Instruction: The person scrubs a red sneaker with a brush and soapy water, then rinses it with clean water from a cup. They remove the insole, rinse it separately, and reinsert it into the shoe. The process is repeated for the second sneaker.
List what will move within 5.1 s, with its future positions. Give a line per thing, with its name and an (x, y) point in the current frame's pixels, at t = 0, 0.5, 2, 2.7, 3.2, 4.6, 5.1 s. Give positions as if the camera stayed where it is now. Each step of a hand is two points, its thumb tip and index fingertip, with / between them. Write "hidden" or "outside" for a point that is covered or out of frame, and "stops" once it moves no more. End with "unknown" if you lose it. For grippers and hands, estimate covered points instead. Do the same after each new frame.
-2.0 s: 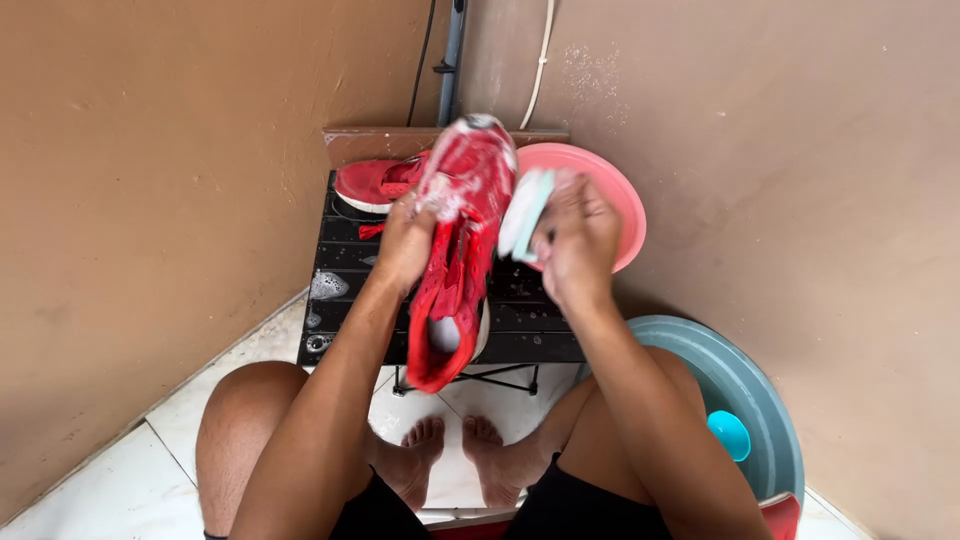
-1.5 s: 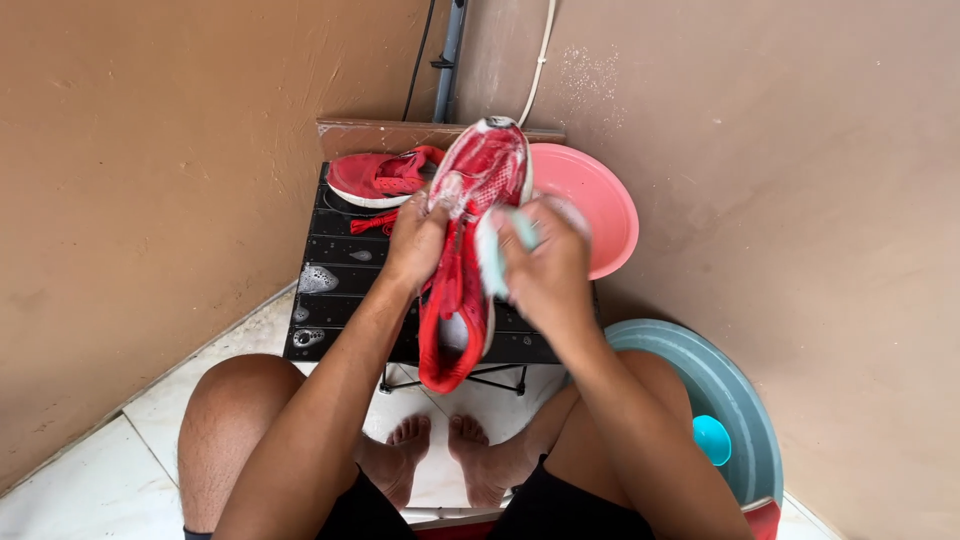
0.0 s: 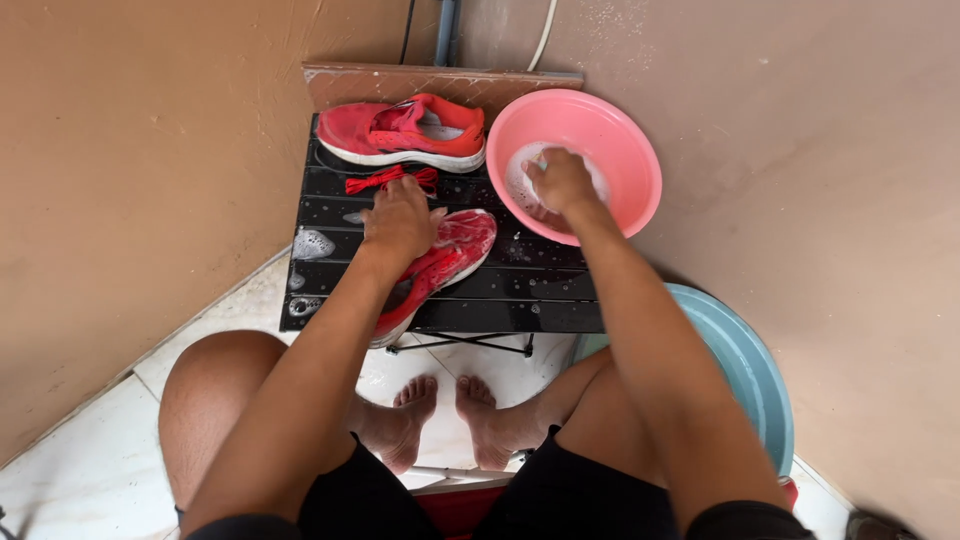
pale mint scrub brush: (523, 215) (483, 248) (425, 283) (413, 274) (446, 253) (436, 291) (436, 291)
left hand: (439, 212)/(408, 181) (435, 278)/(423, 261) (410, 271)/(418, 255) (415, 257)/(418, 253) (425, 257)/(426, 250) (426, 246)/(428, 249) (421, 249)/(424, 253)
right hand: (527, 164)/(541, 161) (476, 252)/(489, 254) (419, 286)/(428, 289) (407, 287)/(424, 292) (439, 253)/(456, 261) (424, 301)/(436, 299) (423, 300)/(429, 299)

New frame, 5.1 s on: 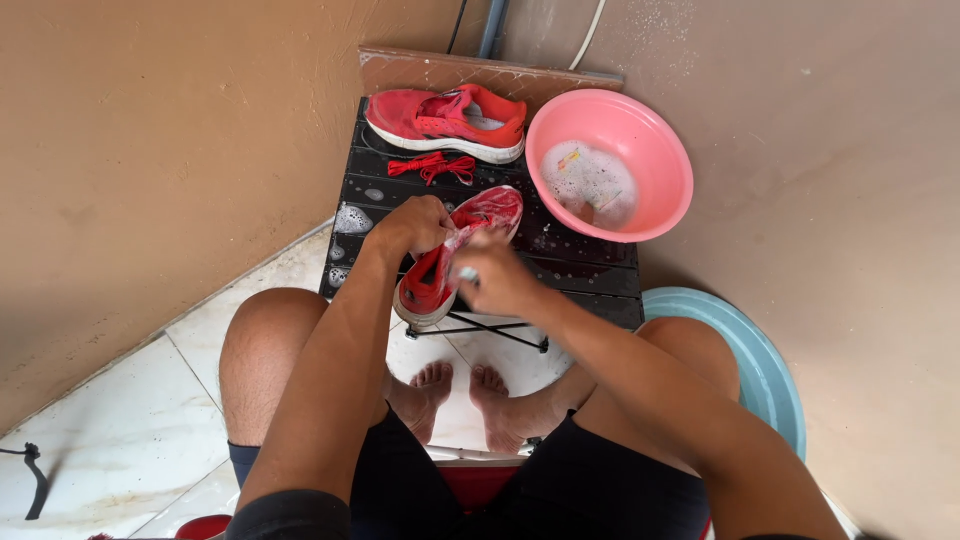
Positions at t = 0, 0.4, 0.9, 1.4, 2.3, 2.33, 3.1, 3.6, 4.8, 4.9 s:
red sneaker: (454, 252) (454, 249) (458, 252) (463, 251) (469, 252) (467, 252) (472, 251) stops
pale mint scrub brush: (465, 272) (472, 254) (465, 285) (452, 301) (489, 236) (484, 243) (579, 192) (583, 196) (556, 177) (549, 211)
left hand: (449, 235)/(452, 239) (453, 235)/(456, 238) (455, 237)/(458, 238) (451, 235)/(455, 239) (467, 239)/(471, 243) (466, 239)/(470, 243) (468, 258)/(442, 219) (454, 259)/(451, 254) (486, 273)/(484, 261) (494, 266)/(488, 250)
right hand: (449, 282)/(456, 281) (461, 264)/(466, 260) (443, 294)/(457, 293) (434, 307)/(451, 309) (479, 239)/(489, 241) (477, 245)/(488, 247) (575, 197)/(581, 189) (473, 243)/(506, 262) (549, 155)/(559, 168) (541, 182)/(547, 193)

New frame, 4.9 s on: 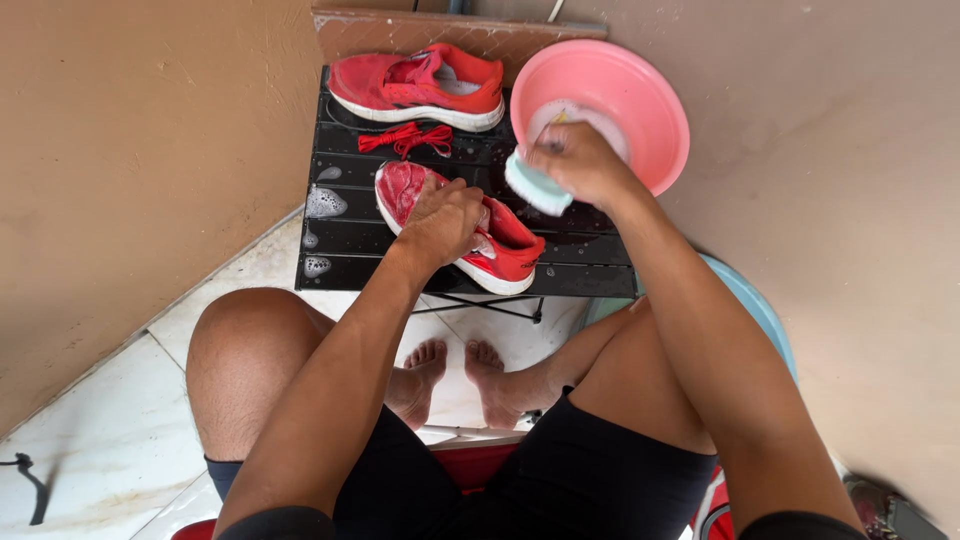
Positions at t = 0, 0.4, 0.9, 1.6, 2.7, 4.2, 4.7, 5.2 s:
red sneaker: (465, 231) (464, 218) (462, 252) (498, 219) (446, 249) (468, 256) stops
pale mint scrub brush: (537, 183) (544, 214) (499, 241) (505, 265) (457, 241) (460, 316) (503, 216) (501, 260)
left hand: (482, 242)/(475, 225) (491, 220)/(495, 208) (492, 213)/(494, 206) (497, 193)/(499, 186) (454, 213)/(458, 206) (466, 229)/(470, 223) stops
right hand: (527, 151)/(534, 161) (542, 226)/(549, 229) (491, 249)/(500, 253) (485, 276)/(486, 274) (457, 245)/(463, 246) (449, 330)/(452, 330) (496, 225)/(500, 219) (514, 229)/(508, 242)

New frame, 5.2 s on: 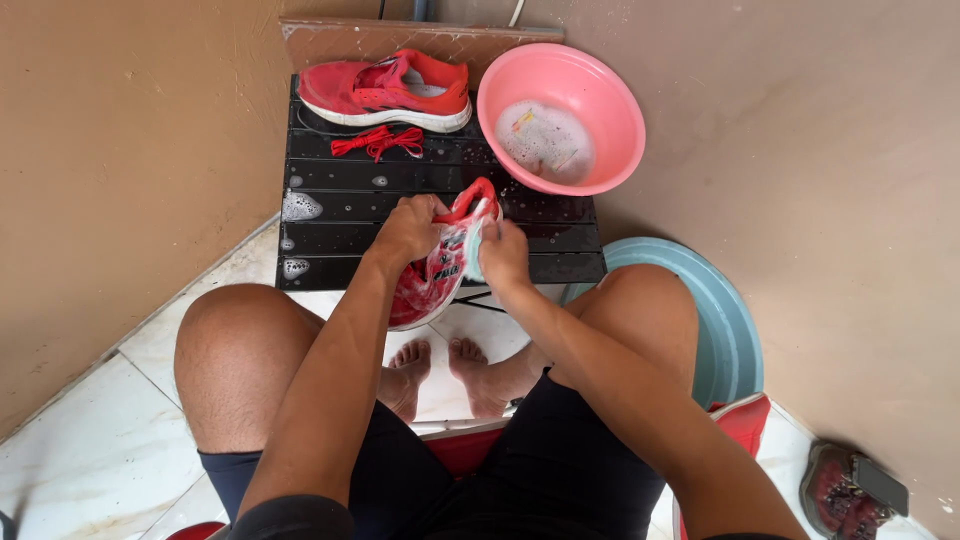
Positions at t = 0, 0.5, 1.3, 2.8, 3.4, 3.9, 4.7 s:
red sneaker: (442, 255) (450, 263) (460, 223) (444, 198) (467, 203) (471, 240) (467, 231)
pale mint scrub brush: (477, 249) (490, 242) (513, 188) (521, 190) (544, 184) (524, 193) (532, 193)
left hand: (440, 227)/(447, 218) (474, 239)/(471, 167) (483, 217)/(488, 159) (477, 183)/(508, 160) (492, 222)/(490, 164) (480, 251)/(501, 224) (474, 237)/(487, 223)
right hand: (487, 221)/(483, 235) (516, 211)/(501, 226) (523, 163)/(525, 199) (519, 164)/(521, 184) (563, 152)/(553, 185) (506, 173)/(533, 200) (523, 177)/(541, 203)

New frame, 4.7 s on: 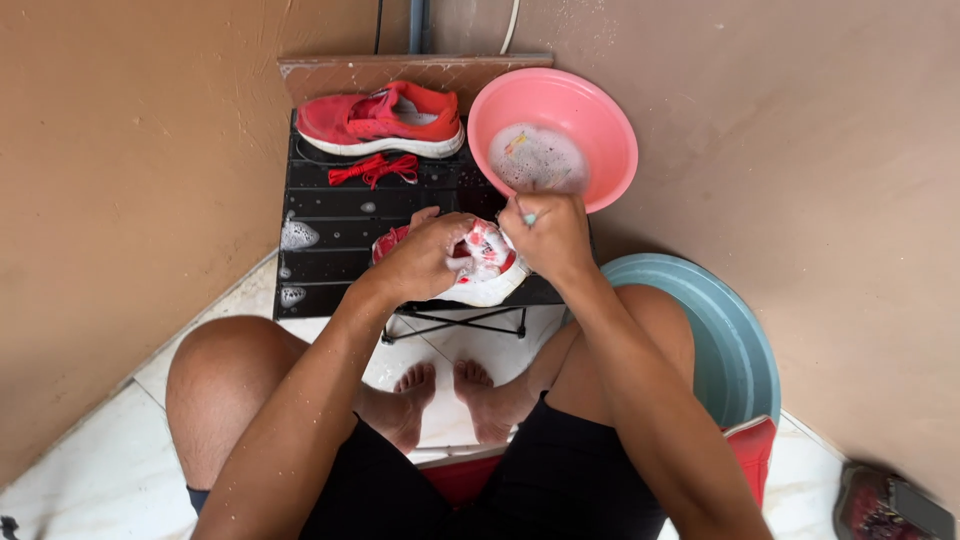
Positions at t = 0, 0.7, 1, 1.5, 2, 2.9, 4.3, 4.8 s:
red sneaker: (462, 260) (445, 252) (451, 257) (451, 245) (455, 253) (461, 255) (472, 231) (458, 234)
pale mint scrub brush: (523, 222) (506, 250) (520, 229) (577, 184) (548, 176) (537, 185) stops
turquoise plastic cup: hidden hidden hidden hidden hidden (631, 391) (622, 199) (538, 150)
left hand: (470, 265)/(481, 252) (473, 243)/(469, 233) (480, 249)/(473, 241) (508, 248)/(506, 212) (540, 261)/(538, 224) (602, 311)/(610, 287) (528, 237)/(510, 190) (491, 230)/(485, 142)
right hand: (514, 207)/(532, 231) (488, 223)/(503, 251) (502, 212)/(515, 230) (579, 162)/(575, 168) (539, 159)/(552, 165) (641, 386)/(651, 396) (644, 214)/(632, 184) (563, 163)/(544, 139)

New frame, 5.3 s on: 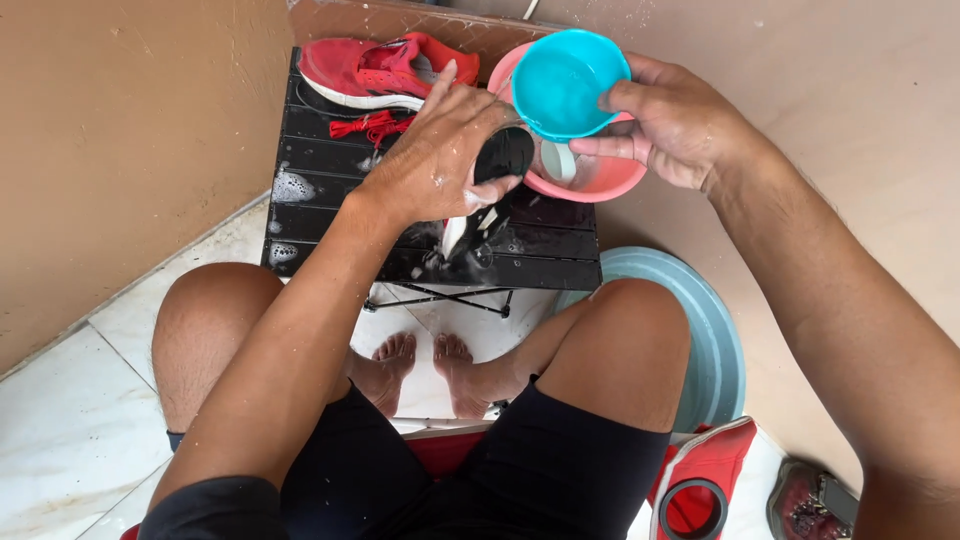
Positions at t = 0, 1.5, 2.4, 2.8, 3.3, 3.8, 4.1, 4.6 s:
red sneaker: (483, 183) (481, 164) (494, 172) (485, 174) (473, 175) (469, 185) (442, 206) (478, 221)
turquoise plastic cup: (570, 85) (567, 75) (598, 71) (594, 106) (559, 165) (657, 197) (690, 334) (629, 366)
left hand: (513, 180)/(521, 120) (488, 77)/(493, 75) (519, 129)/(490, 60) (476, 96)/(469, 61) (434, 105)/(441, 65) (410, 138)/(415, 103) (400, 177)/(392, 140) (603, 298)/(610, 291)
right hand: (594, 101)/(576, 76) (597, 86)/(581, 40) (621, 81)/(617, 26) (619, 110)/(615, 60) (571, 193)/(558, 119) (666, 212)/(674, 150) (694, 325)/(699, 312) (627, 367)/(646, 359)

